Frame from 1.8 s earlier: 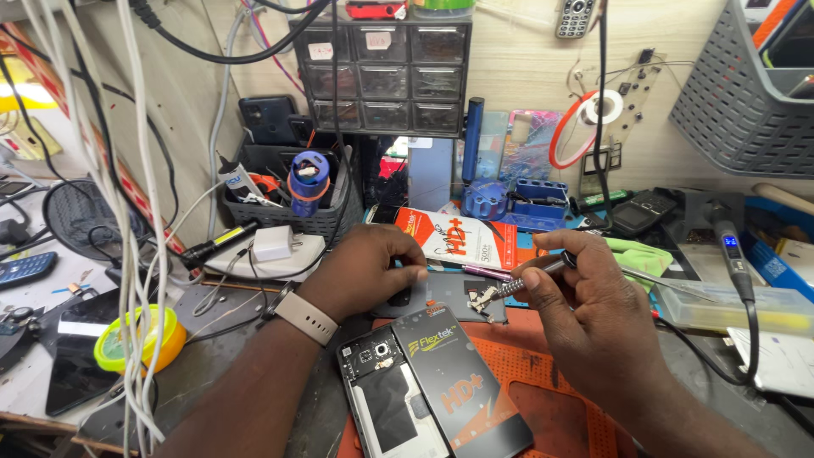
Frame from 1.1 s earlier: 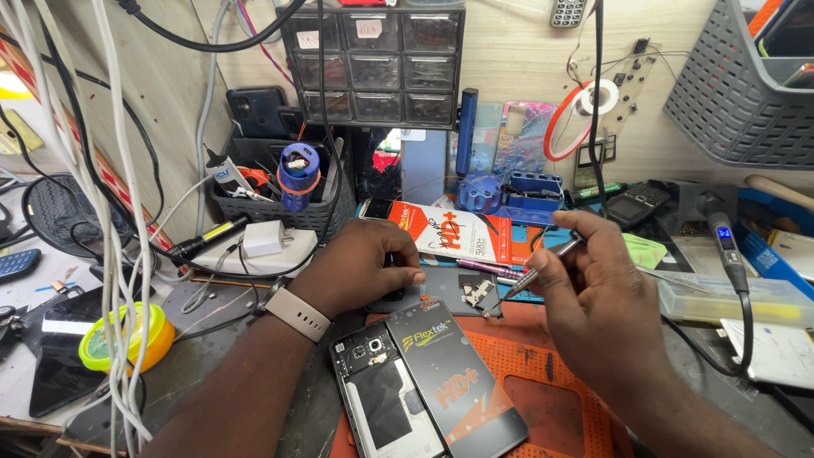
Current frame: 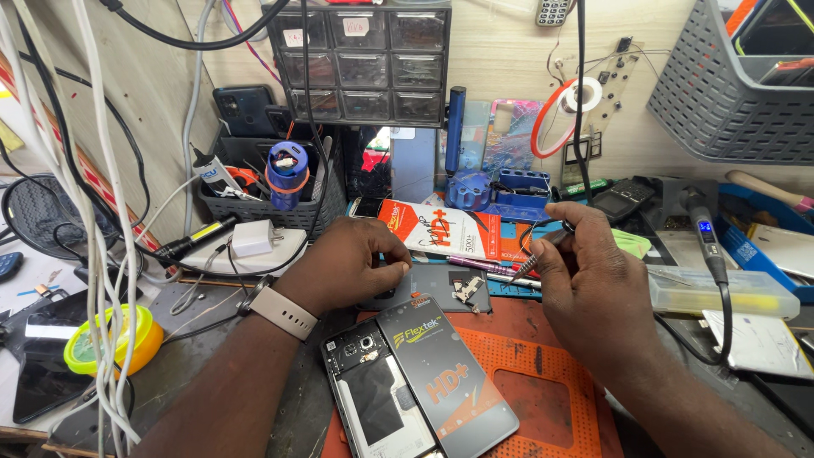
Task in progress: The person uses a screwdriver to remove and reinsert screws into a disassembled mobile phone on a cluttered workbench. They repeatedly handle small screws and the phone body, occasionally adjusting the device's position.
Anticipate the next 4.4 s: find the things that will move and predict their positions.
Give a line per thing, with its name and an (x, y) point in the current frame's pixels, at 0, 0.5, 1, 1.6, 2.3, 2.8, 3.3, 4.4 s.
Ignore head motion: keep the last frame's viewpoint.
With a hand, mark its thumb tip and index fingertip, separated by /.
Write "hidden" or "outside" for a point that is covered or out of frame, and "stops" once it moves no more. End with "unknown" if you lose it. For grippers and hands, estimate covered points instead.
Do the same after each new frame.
silver precision screwdriver: (539, 256) (537, 257) (524, 255) (531, 251) (523, 255) (528, 246) (529, 245) (539, 238)
left hand: (404, 272)/(403, 265) (404, 272)/(402, 266) (406, 274)/(405, 267) (409, 277)/(405, 266) (413, 269)/(403, 266) (410, 278)/(402, 268) (397, 275)/(381, 267) (416, 261)/(379, 265)
right hand: (538, 245)/(552, 211) (534, 248)/(542, 216) (515, 267)/(520, 210) (524, 256)/(541, 198) (511, 274)/(522, 206) (518, 266)/(541, 197) (519, 267)/(540, 199) (529, 252)/(558, 188)

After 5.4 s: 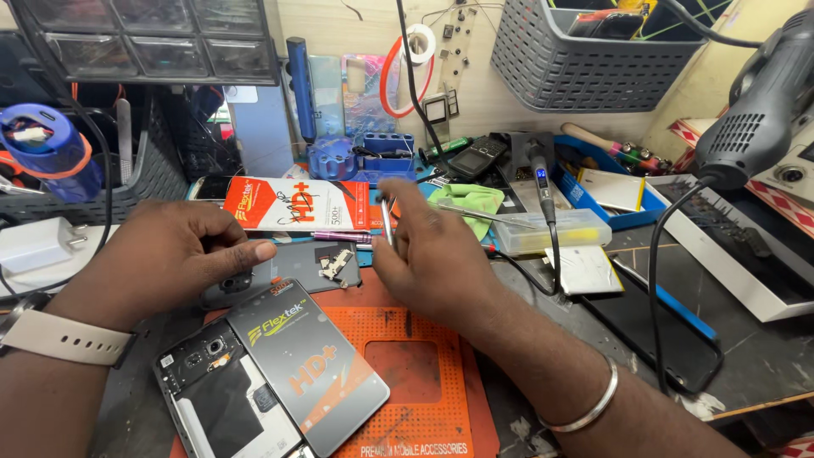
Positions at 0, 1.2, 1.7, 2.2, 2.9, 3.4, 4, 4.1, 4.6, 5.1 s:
silver precision screwdriver: (388, 225) (367, 252) (373, 252) stops
left hand: (277, 252)/(239, 261) (271, 269)/(238, 263) (281, 258)/(246, 256) (163, 427)/(181, 403) (178, 444)/(201, 409) (180, 438)/(201, 404) (180, 436)/(197, 406) stops
right hand: (380, 246)/(385, 188) (353, 271)/(370, 234) (358, 272)/(380, 241) (360, 268)/(380, 236) (354, 276)/(373, 241) (363, 273)/(375, 245) stops

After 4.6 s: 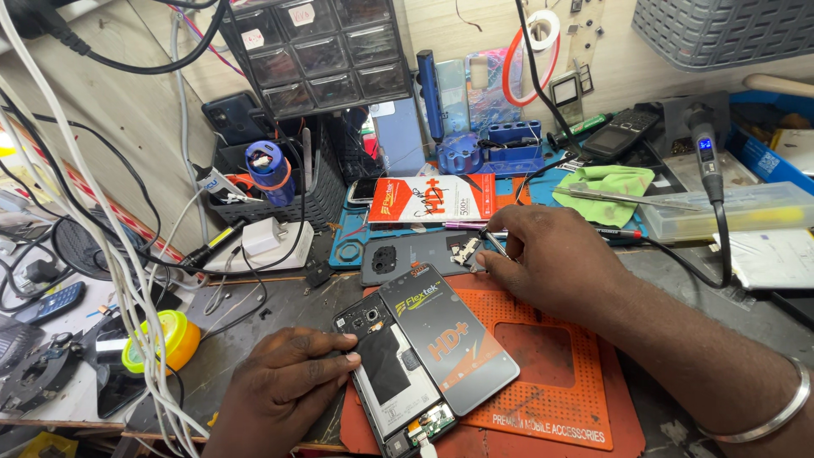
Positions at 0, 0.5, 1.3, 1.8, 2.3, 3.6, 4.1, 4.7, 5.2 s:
silver precision screwdriver: (497, 246) (496, 244) (498, 245) (497, 245) (490, 247) hidden hidden (488, 206) (489, 222)
left hand: (345, 379)/(354, 361) (345, 380)/(355, 362) (345, 381)/(357, 361) (346, 381)/(356, 363) (344, 381)/(356, 362) (296, 366)/(308, 344) (282, 357)/(292, 338) (322, 348)/(331, 336) (351, 362)/(360, 341)

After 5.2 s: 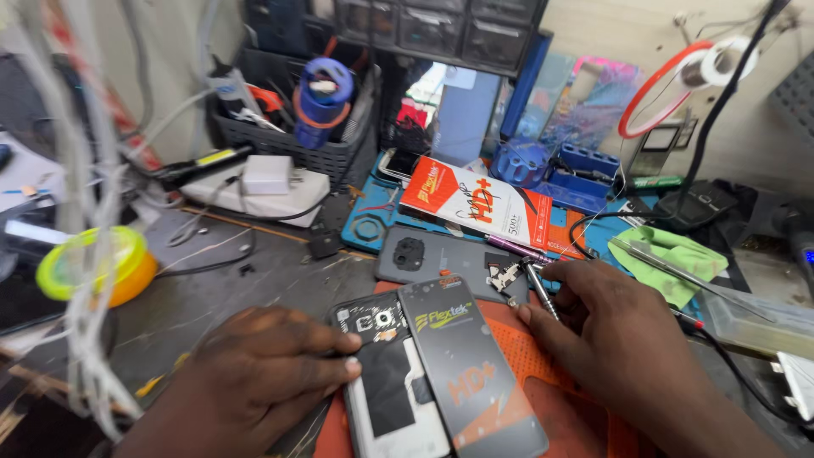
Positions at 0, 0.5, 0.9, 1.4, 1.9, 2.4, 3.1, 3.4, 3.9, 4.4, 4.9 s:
silver precision screwdriver: (543, 296) (552, 365) (561, 389) (556, 388) (555, 388) (553, 387) (555, 391) (550, 384) (541, 375) (539, 354) (560, 346)
left hand: (323, 395)/(348, 373) outside/(320, 424) outside/(331, 443) outside/(329, 441) outside/(328, 440) outside/(334, 431) outside/(334, 429) outside (296, 452)/(305, 430) (467, 274)/(437, 269) (474, 315)/(454, 299)
right hand: (531, 318)/(560, 298) (542, 389)/(564, 355) (553, 413)/(572, 373) (555, 409)/(567, 374) (554, 409)/(567, 373) (553, 409)/(565, 372) (551, 413)/(567, 376) (545, 412)/(564, 375) (530, 394)/(550, 360) (541, 375)/(545, 353) (565, 369)/(556, 344)

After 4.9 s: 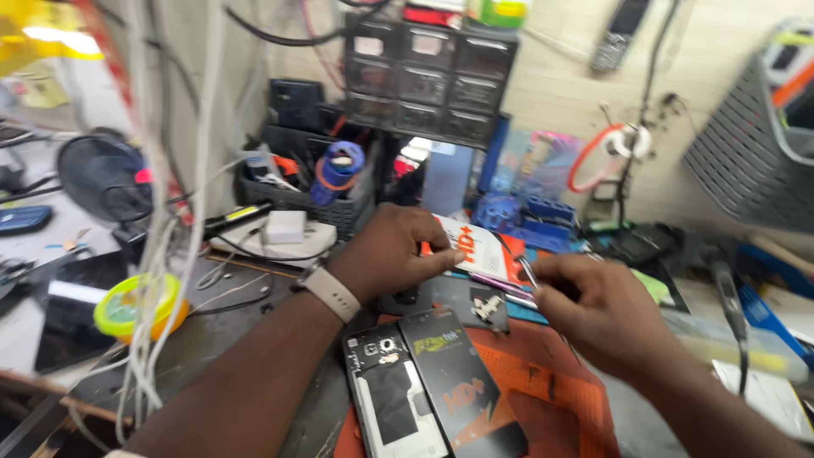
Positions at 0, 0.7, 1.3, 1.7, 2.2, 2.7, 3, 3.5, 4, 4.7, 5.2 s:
silver precision screwdriver: (530, 275) (561, 271) (555, 271) (548, 271) (532, 274) (469, 368) (456, 386) (521, 302) (522, 288) (509, 294) (504, 301)
left hand: (460, 262)/(443, 255) (453, 262)/(439, 257) (455, 266)/(439, 259) (452, 269)/(436, 260) (449, 270)/(434, 259) (448, 277)/(432, 266) (450, 275)/(435, 268) (449, 275)/(435, 268) (451, 277)/(433, 269) (450, 288)/(435, 276) (450, 290)/(436, 277)
right hand: (535, 290)/(528, 276) (554, 258)/(579, 221) (540, 273)/(552, 234) (534, 283)/(546, 230) (520, 287)/(549, 222) (469, 388)/(461, 312) (451, 421)/(439, 329) (504, 314)/(529, 262) (512, 292)/(532, 247) (497, 302)/(510, 258) (494, 303)/(506, 259)

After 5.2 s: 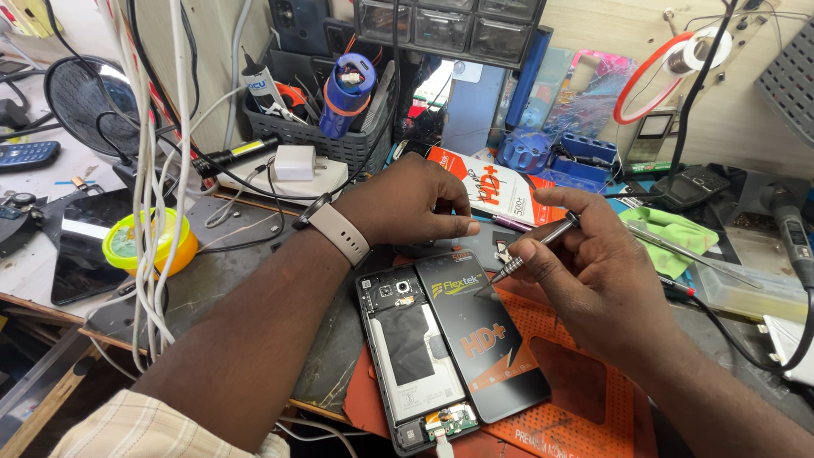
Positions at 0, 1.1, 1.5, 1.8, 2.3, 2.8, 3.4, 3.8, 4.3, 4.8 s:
silver precision screwdriver: (534, 248) (547, 247) (552, 241) (567, 223) (564, 218) (559, 222) (561, 221) (553, 231) (550, 224) (546, 229)
right hand: (523, 250)/(538, 202) (535, 248)/(544, 195) (545, 240)/(564, 188) (550, 223)/(591, 167) (559, 216)/(590, 169) (559, 217)/(577, 180) (557, 219)/(584, 173) (537, 229)/(559, 180) (532, 232)/(561, 180) (533, 233)/(541, 192)

